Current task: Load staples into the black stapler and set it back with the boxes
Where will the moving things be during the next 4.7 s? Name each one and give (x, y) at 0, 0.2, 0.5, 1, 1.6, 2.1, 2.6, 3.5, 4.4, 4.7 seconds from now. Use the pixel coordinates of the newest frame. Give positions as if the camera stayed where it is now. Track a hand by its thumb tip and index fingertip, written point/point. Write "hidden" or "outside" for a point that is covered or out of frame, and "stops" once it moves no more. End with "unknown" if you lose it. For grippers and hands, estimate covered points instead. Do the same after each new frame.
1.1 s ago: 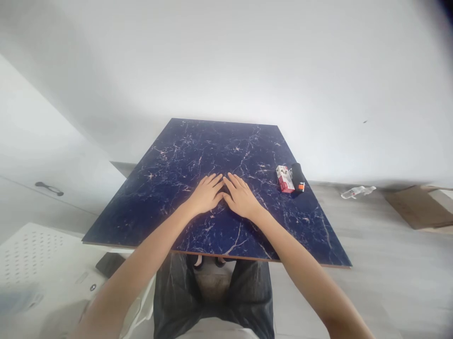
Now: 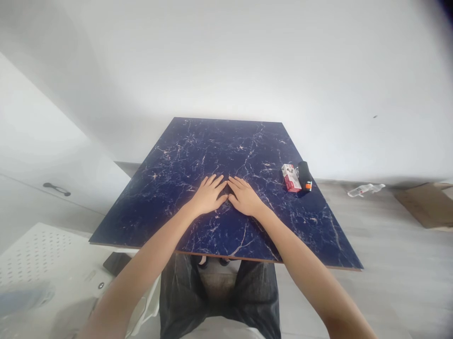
black stapler with orange button: (305, 176) (305, 176) (305, 176) (305, 176) (305, 167) (300, 172) (252, 164) (175, 163) stops
white patterned staple box: (288, 170) (288, 170) (288, 170) (288, 170) (289, 171) (286, 169) (242, 164) (170, 156) stops
red and white staple box: (292, 183) (292, 183) (292, 183) (292, 183) (290, 182) (288, 181) (244, 175) hidden (167, 165) (168, 164)
right hand: (230, 195)/(227, 182) (230, 195)/(226, 182) (230, 195)/(226, 182) (230, 195)/(226, 182) (283, 170)/(288, 159) (286, 177)/(305, 162) (243, 174)/(255, 154) (183, 169)/(182, 153) (183, 165)/(181, 163) (185, 165)/(184, 163)

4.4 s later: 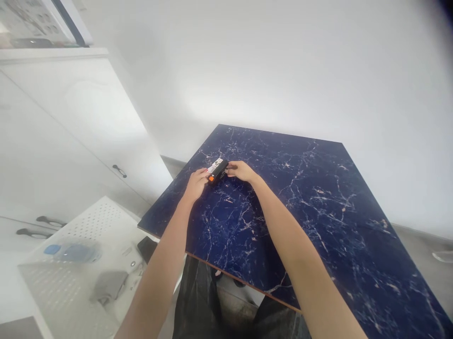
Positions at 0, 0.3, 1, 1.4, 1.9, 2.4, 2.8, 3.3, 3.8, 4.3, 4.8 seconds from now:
black stapler with orange button: (218, 170) (219, 171) (222, 174) (221, 173) (222, 173) (218, 169) (221, 167) (223, 168) (239, 169) (237, 171) (256, 193)
white patterned staple box: (217, 163) (217, 163) (217, 163) (217, 163) (217, 163) (217, 163) (217, 163) (217, 163) (217, 163) (223, 163) (238, 186)
left hand: (206, 179)/(213, 175) (207, 177)/(214, 173) (212, 179)/(213, 173) (210, 177)/(211, 172) (210, 177)/(211, 172) (216, 179)/(212, 177) (213, 175)/(216, 174) (205, 171)/(205, 166) (202, 172)/(203, 170) (229, 175)/(232, 170) (246, 202)/(248, 195)
right hand: (225, 172)/(223, 169) (227, 173)/(226, 170) (236, 176)/(233, 174) (242, 175)/(238, 174) (242, 172)/(239, 171) (234, 169)/(234, 167) (216, 174)/(224, 168) (217, 176)/(222, 176) (235, 174)/(239, 176) (233, 176)/(235, 176) (254, 202)/(257, 203)

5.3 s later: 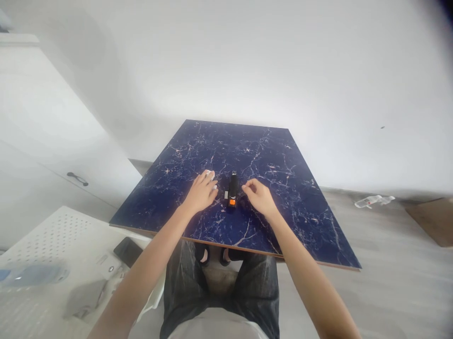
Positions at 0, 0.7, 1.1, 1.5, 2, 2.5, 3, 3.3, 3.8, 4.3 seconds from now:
black stapler with orange button: (233, 190) (224, 195) (207, 201) (215, 192) (224, 186) (223, 186) (222, 185) (222, 186) (223, 187) (226, 186)
silver strip of staples: (226, 195) hidden hidden hidden (242, 185) (239, 188) (241, 187) hidden hidden hidden
left hand: (217, 190)/(220, 183) (211, 210)/(217, 192) (195, 208)/(203, 194) (205, 198)/(211, 185) (211, 192)/(217, 179) (211, 192)/(217, 179) (212, 193)/(215, 179) (213, 194)/(215, 180) (214, 195)/(216, 181) (221, 198)/(222, 182)
right hand: (243, 187)/(243, 187) (249, 183)/(241, 180) (224, 194)/(219, 193) (242, 183)/(243, 183) (244, 187)/(244, 186) (241, 190)/(241, 190) (249, 193)/(248, 186) (245, 193)/(242, 184) (239, 194)/(238, 179) (236, 193)/(240, 175)

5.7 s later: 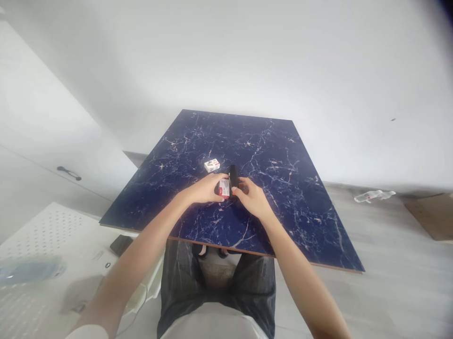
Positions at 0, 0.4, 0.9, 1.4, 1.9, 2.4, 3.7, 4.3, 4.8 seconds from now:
black stapler with orange button: (234, 179) (233, 178) (235, 179) (235, 178) (234, 178) (252, 174) (318, 171) stops
white patterned staple box: (212, 166) (213, 164) (225, 173) (226, 173) (225, 172) (240, 170) (299, 167) stops
red and white staple box: (224, 187) (223, 189) (223, 189) (223, 188) (223, 187) (241, 184) (302, 179) stops
left hand: (225, 200)/(230, 179) (213, 165)/(217, 157) (224, 174)/(229, 171) (218, 199)/(229, 177) (220, 199)/(229, 174) (239, 194)/(246, 179) (275, 182)/(275, 178) (231, 187)/(233, 177) (231, 189)/(235, 181)
right hand: (235, 188)/(235, 179) (234, 189)/(235, 180) (233, 189)/(235, 180) (234, 188)/(234, 179) (234, 188)/(234, 179) (252, 184)/(252, 177) (320, 180)/(321, 179) (234, 193)/(232, 174) (234, 193)/(231, 178)

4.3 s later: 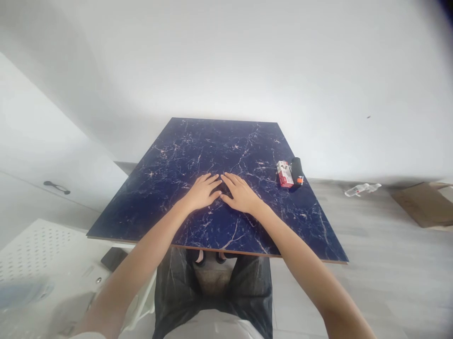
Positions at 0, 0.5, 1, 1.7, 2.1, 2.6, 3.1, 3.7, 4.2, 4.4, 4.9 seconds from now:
black stapler with orange button: (297, 171) (297, 171) (297, 171) (297, 171) (297, 171) (297, 171) (279, 169) (184, 165) (170, 164) stops
white patterned staple box: (282, 167) (282, 167) (282, 167) (282, 167) (282, 167) (282, 167) (265, 166) (183, 160) (172, 158) stops
red and white staple box: (286, 179) (286, 179) (286, 179) (286, 179) (286, 179) (274, 178) (263, 177) (176, 169) (156, 164) stops
left hand: (220, 191)/(222, 181) (220, 192)/(224, 185) (220, 193)/(224, 185) (220, 193)/(224, 185) (220, 193)/(224, 185) (220, 185)/(223, 184) (218, 184)/(223, 181) (180, 177)/(182, 168) (160, 172)/(163, 168) stops
right hand: (222, 196)/(220, 178) (222, 196)/(220, 182) (222, 196)/(220, 182) (222, 196)/(219, 182) (222, 196)/(220, 182) (268, 169)/(272, 158) (261, 172)/(274, 156) (182, 168)/(187, 155) (183, 165)/(181, 157) (184, 165)/(182, 162) (193, 164)/(187, 163)

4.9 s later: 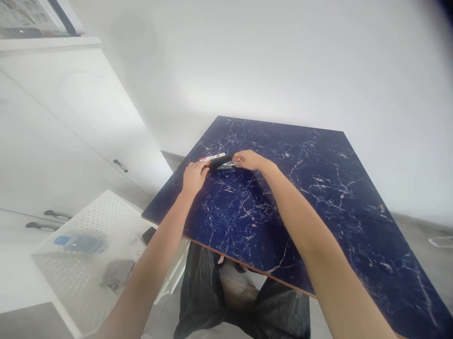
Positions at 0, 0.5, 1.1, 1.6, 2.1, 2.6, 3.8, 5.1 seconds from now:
black stapler with orange button: (220, 163) (218, 163) (218, 163) (219, 165) (219, 164) (218, 163) (220, 165) (264, 202)
white patterned staple box: (219, 155) (219, 155) (219, 155) (219, 155) (219, 155) (213, 154) (215, 155) (254, 186)
silver strip of staples: hidden hidden hidden hidden (236, 166) hidden hidden (272, 209)
left hand: (208, 168)/(208, 164) (207, 169)/(208, 163) (209, 172)/(209, 163) (212, 173)/(210, 164) (213, 171)/(210, 160) (208, 166)/(212, 164) (214, 168)/(222, 162) (262, 218)/(268, 196)
right hand: (239, 166)/(233, 163) (240, 161)/(236, 159) (239, 164)/(233, 162) (234, 169)/(226, 165) (241, 169)/(238, 165) (228, 166)/(225, 162) (227, 176)/(222, 165) (275, 213)/(269, 204)

